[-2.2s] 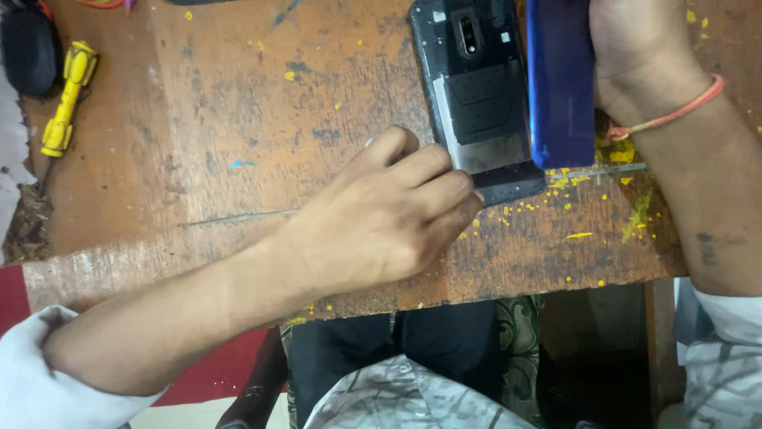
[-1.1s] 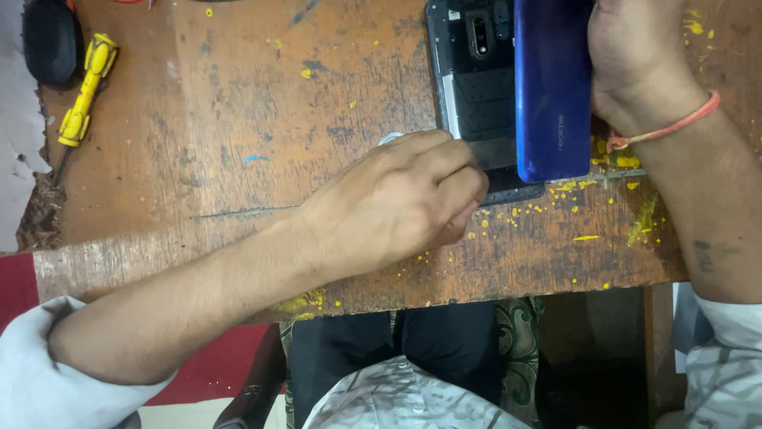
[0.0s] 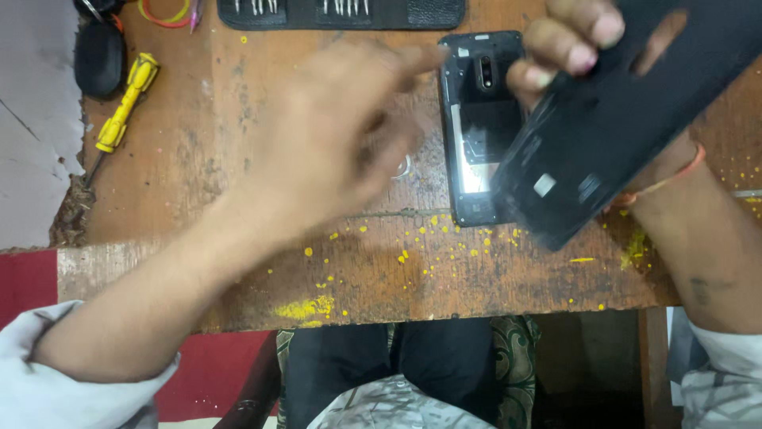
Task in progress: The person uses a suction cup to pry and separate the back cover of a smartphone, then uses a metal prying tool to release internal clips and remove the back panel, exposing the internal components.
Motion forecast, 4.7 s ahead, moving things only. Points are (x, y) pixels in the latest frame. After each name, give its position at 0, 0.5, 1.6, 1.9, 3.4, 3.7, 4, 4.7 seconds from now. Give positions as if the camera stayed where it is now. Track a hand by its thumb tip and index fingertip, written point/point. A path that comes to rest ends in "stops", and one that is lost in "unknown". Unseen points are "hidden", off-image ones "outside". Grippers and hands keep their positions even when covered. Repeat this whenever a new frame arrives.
phone back cover, blue outside and black inside: (619, 110) (583, 144) (470, 139) (463, 142) (477, 148) (473, 149) (476, 138) (255, 71)
left hand: (434, 137)/(420, 107) (398, 87)/(395, 84) (433, 151)/(413, 143) (432, 145)/(415, 141) (462, 265)/(454, 259) (453, 295)/(428, 282) (461, 247)/(506, 165) (231, 107)/(201, 2)
right hand: (661, 28)/(629, 58) (730, 14)/(605, 71) (526, 73)/(509, 34) (519, 59)/(489, 37) (507, 62)/(489, 43) (502, 62)/(491, 29) (509, 44)/(506, 19) (479, 70)/(479, 46)

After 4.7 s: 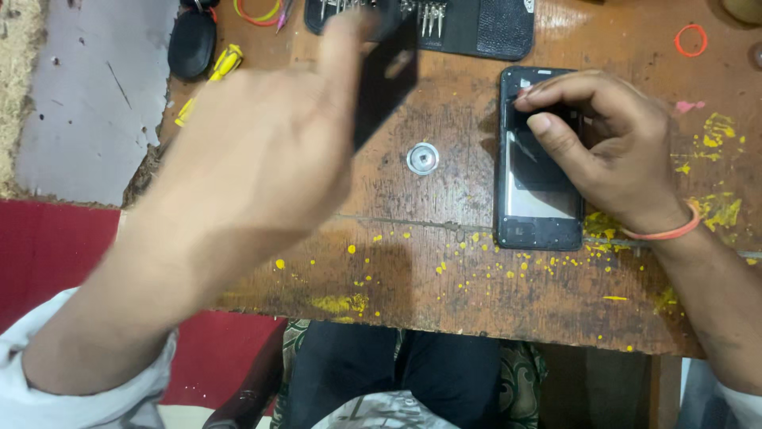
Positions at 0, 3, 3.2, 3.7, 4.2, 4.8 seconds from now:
phone back cover, blue outside and black inside: (369, 93) (334, 139) stops
black smartphone with exposed internals: (541, 158) (527, 202) (513, 195) (520, 202) (542, 225) (529, 257)
metal tweezers-like prying tool: hidden hidden (470, 83) (403, 131) (400, 202) (398, 246)
left hand: (332, 119)/(336, 33) outside (486, 72)/(486, 39) (443, 170)/(421, 144) (451, 229)/(431, 209) (450, 230)/(438, 218)
right hand: (541, 121)/(543, 100) (537, 114)/(559, 91) (540, 116)/(556, 86) (550, 252)/(528, 144) (547, 245)/(568, 188) (517, 279)/(472, 177)

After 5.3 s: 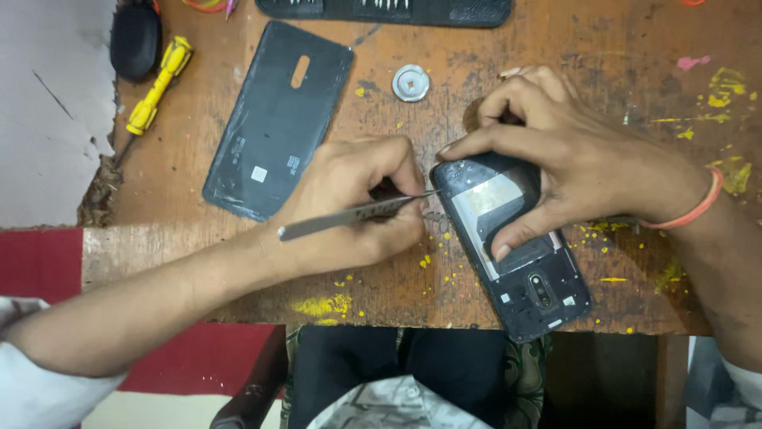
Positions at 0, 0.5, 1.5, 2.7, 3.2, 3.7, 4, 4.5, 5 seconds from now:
metal tweezers-like prying tool: (357, 214) (373, 249) (375, 261) (374, 262) (374, 259) (378, 273) (372, 268) stops
left hand: (420, 213)/(409, 201) (418, 240)/(408, 228) (416, 247)/(412, 223) (412, 247)/(404, 237) (410, 241)/(407, 234) (408, 244)/(405, 240) (413, 245)/(408, 238) (408, 253)/(405, 247) (405, 248)/(402, 239)
right hand: (513, 263)/(462, 164) (520, 264)/(474, 155) stops

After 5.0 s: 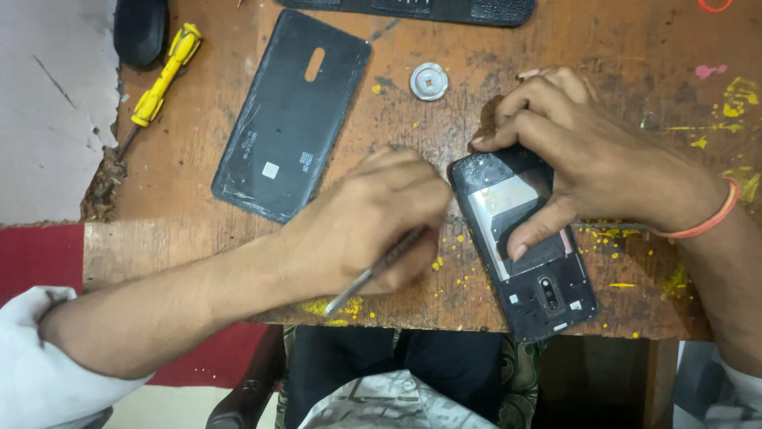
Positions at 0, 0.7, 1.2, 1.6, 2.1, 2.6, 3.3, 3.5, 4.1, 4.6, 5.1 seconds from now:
metal tweezers-like prying tool: (386, 261) (384, 258) (386, 250) (391, 254) (388, 240) (383, 242) (385, 237) (386, 236) (387, 262) (394, 273) (388, 280)
left hand: (418, 243)/(416, 234) (420, 240)/(418, 236) (425, 233)/(423, 226) (426, 242)/(424, 227) (428, 226)/(425, 213) (432, 228)/(418, 210) (434, 225)/(425, 211) (430, 224)/(421, 209) (432, 234)/(428, 230) (431, 250)/(424, 236) (436, 253)/(437, 241)
right hand: (524, 259)/(490, 144) (527, 257)/(482, 153) (529, 259)/(480, 203) (527, 261)/(498, 227) (524, 264)/(495, 231) (527, 263)/(499, 232) (526, 263)/(495, 221) (528, 261)/(498, 208) (526, 264)/(488, 176) (521, 265)/(484, 176) (525, 266)/(483, 200)

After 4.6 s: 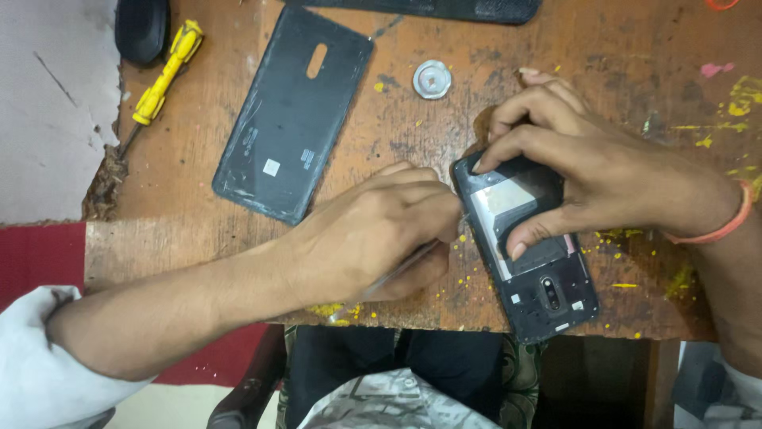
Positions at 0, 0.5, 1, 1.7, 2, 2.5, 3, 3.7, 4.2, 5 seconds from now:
metal tweezers-like prying tool: (395, 274) (390, 280) (398, 287) (401, 302) (402, 300) (401, 309) (401, 309) (404, 310) (405, 324) (406, 324)
left hand: (433, 250)/(426, 236) (438, 254)/(439, 241) (444, 267)/(440, 259) (445, 288)/(441, 270) (453, 283)/(447, 275) (453, 287)/(450, 276) (449, 291)/(447, 276) (450, 293)/(451, 273) (452, 297)/(451, 279) (462, 300)/(451, 286)
right hand: (523, 265)/(486, 176) (527, 266)/(485, 200) stops

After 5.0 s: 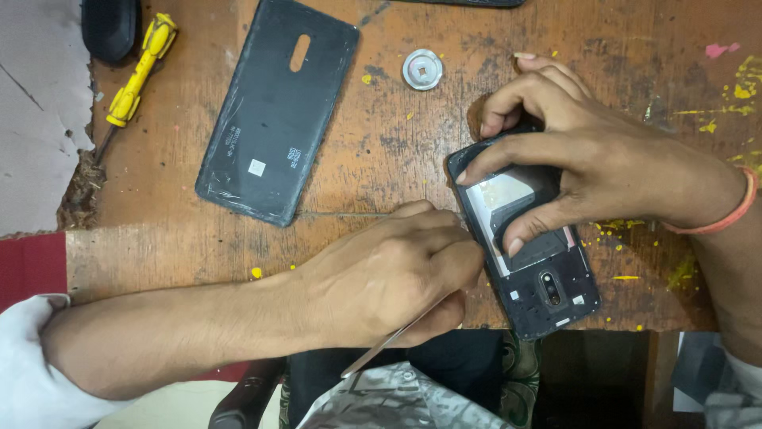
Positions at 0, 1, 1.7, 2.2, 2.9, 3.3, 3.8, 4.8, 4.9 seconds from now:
metal tweezers-like prying tool: (404, 328) (400, 329) (399, 338) (398, 344) (401, 333) (404, 337) (399, 328) (397, 326) (401, 317)
left hand: (462, 300)/(450, 287) (460, 301)/(445, 283) (459, 315)/(447, 289) (463, 308)/(454, 276) (456, 299)/(452, 269) (460, 304)/(455, 271) (454, 300)/(446, 275) (452, 299)/(450, 264) (450, 293)/(448, 261)
right hand: (522, 261)/(478, 193) (521, 257)/(478, 190) (522, 256)/(478, 189) (520, 250)/(479, 176) (522, 245)/(479, 169) (522, 252)/(468, 131) (522, 250)/(467, 139) stops

